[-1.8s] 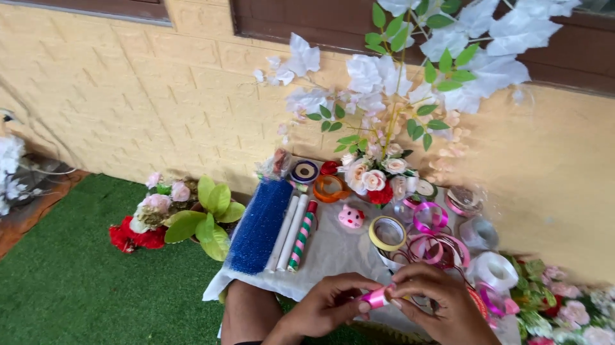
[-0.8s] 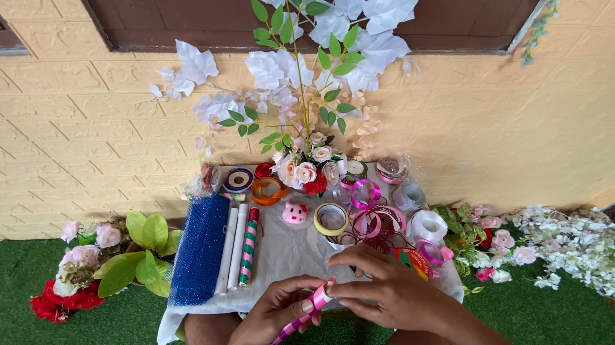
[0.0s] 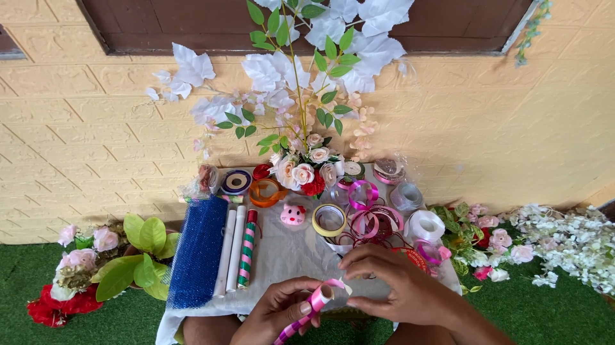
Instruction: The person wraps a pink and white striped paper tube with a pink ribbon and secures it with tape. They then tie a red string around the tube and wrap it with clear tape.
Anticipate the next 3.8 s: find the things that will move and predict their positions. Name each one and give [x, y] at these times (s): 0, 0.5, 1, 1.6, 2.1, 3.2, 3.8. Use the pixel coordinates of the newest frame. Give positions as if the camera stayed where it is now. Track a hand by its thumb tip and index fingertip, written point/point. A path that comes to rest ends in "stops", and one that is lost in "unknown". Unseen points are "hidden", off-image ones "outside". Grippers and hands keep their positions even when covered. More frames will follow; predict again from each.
right hand: [347, 307]/[343, 278] [340, 301]/[334, 282] [345, 288]/[331, 278] [339, 295]/[333, 277] [335, 304]/[330, 276] [336, 295]/[341, 285] [337, 295]/[338, 285]

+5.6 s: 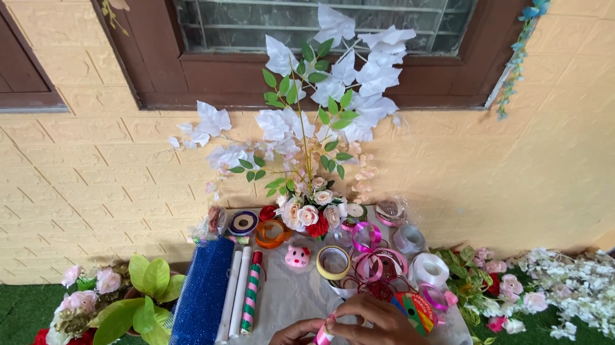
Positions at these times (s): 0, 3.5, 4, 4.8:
pink striped paper tube: [322, 338] [322, 332] [290, 283] [304, 277]
left hand: outside/[329, 319] [320, 343]/[327, 319] [282, 263]/[278, 246] [299, 272]/[306, 263]
right hand: [333, 344]/[322, 324] [335, 337]/[325, 325] [297, 328]/[293, 316] [313, 302]/[303, 295]

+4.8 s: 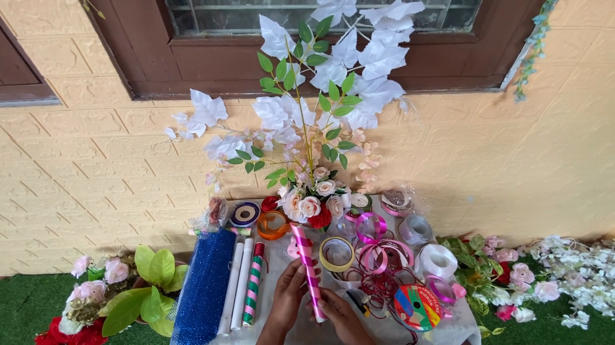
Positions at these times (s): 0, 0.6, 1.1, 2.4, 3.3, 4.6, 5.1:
pink striped paper tube: [308, 272] [292, 272] [294, 275] stops
left hand: [303, 268]/[310, 259] [289, 275]/[288, 268] [286, 276]/[288, 270] [297, 280]/[301, 273] [296, 279]/[300, 277] stops
right hand: [318, 298]/[308, 290] [313, 305]/[309, 294] [329, 293]/[309, 295] [310, 310]/[308, 296] [308, 311]/[308, 296] [307, 316]/[313, 283] [306, 317]/[310, 286]

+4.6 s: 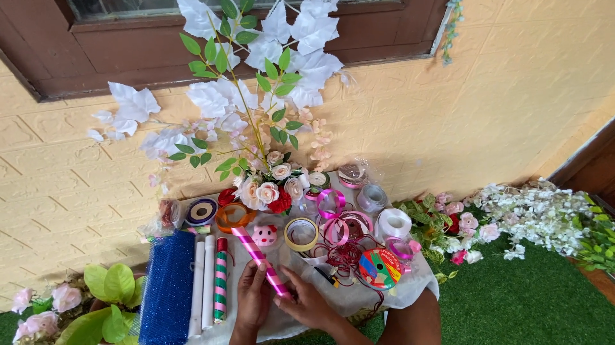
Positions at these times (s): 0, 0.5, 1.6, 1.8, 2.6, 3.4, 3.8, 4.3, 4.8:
pale pink ribbon strip: [315, 260] [315, 260] [315, 260] [315, 260] [319, 259] [331, 244] [373, 213] [388, 196] [353, 219]
right hand: [275, 299]/[279, 266] [275, 301]/[276, 270] [316, 267]/[321, 267] [314, 276]/[316, 259] [332, 274]/[333, 259] [353, 244]/[339, 238] [387, 218]/[388, 206] [399, 202]/[403, 198] [358, 238]/[358, 208]

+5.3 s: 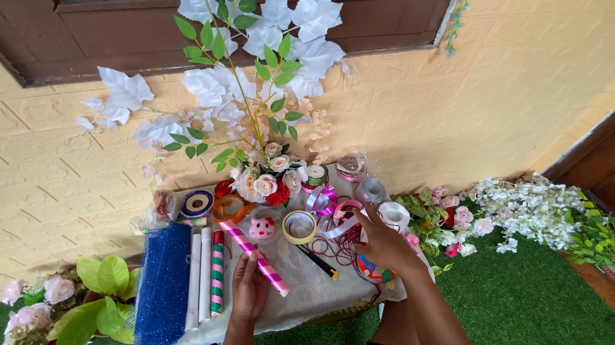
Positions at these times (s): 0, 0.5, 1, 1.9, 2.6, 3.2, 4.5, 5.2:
dark red string: [341, 248] [313, 247] [320, 240] [269, 250] [324, 232] [333, 239] [364, 157] [343, 168]
right hand: [353, 248]/[354, 207] [331, 243]/[329, 236] [334, 256]/[320, 250] [333, 182]/[330, 173] [322, 235]/[310, 225] [339, 222]/[334, 212] [421, 56]/[419, 58] [347, 61]/[360, 73]

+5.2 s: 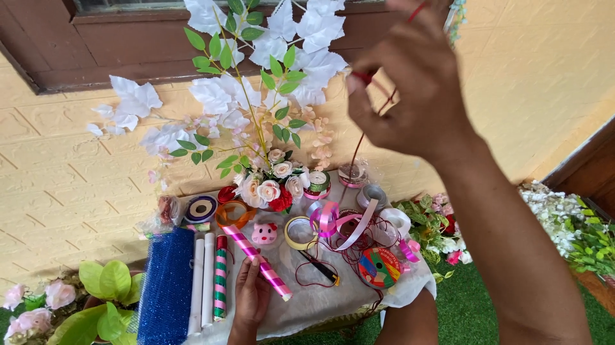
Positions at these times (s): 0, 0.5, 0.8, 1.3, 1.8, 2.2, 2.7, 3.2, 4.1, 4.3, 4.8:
pink striped paper tube: [258, 262] [257, 261] [256, 261] [257, 261] [258, 261] [258, 262] [257, 262] [257, 260] [258, 261] [245, 265] [288, 318]
dark red string: [352, 172] [342, 247] [340, 252] [351, 248] [343, 252] [339, 253] [350, 250] [364, 236] [313, 263] [318, 258] [323, 258]
left hand: [255, 262]/[257, 256] [256, 262]/[257, 256] [256, 263]/[256, 256] [256, 262]/[257, 256] [256, 262]/[257, 256] [256, 262]/[257, 256] [256, 262]/[257, 256] [256, 262]/[257, 255] [259, 260]/[261, 260] [243, 268]/[243, 256] [297, 322]/[289, 306]
right hand: [353, 74]/[365, 85] [352, 213]/[342, 202] [343, 242]/[347, 242] [345, 217]/[341, 207] [340, 231]/[346, 230] [330, 237]/[343, 234] [348, 223]/[353, 221] [354, 168]/[354, 171] [315, 246]/[305, 251] [311, 258]/[303, 255] [332, 279]/[326, 280]

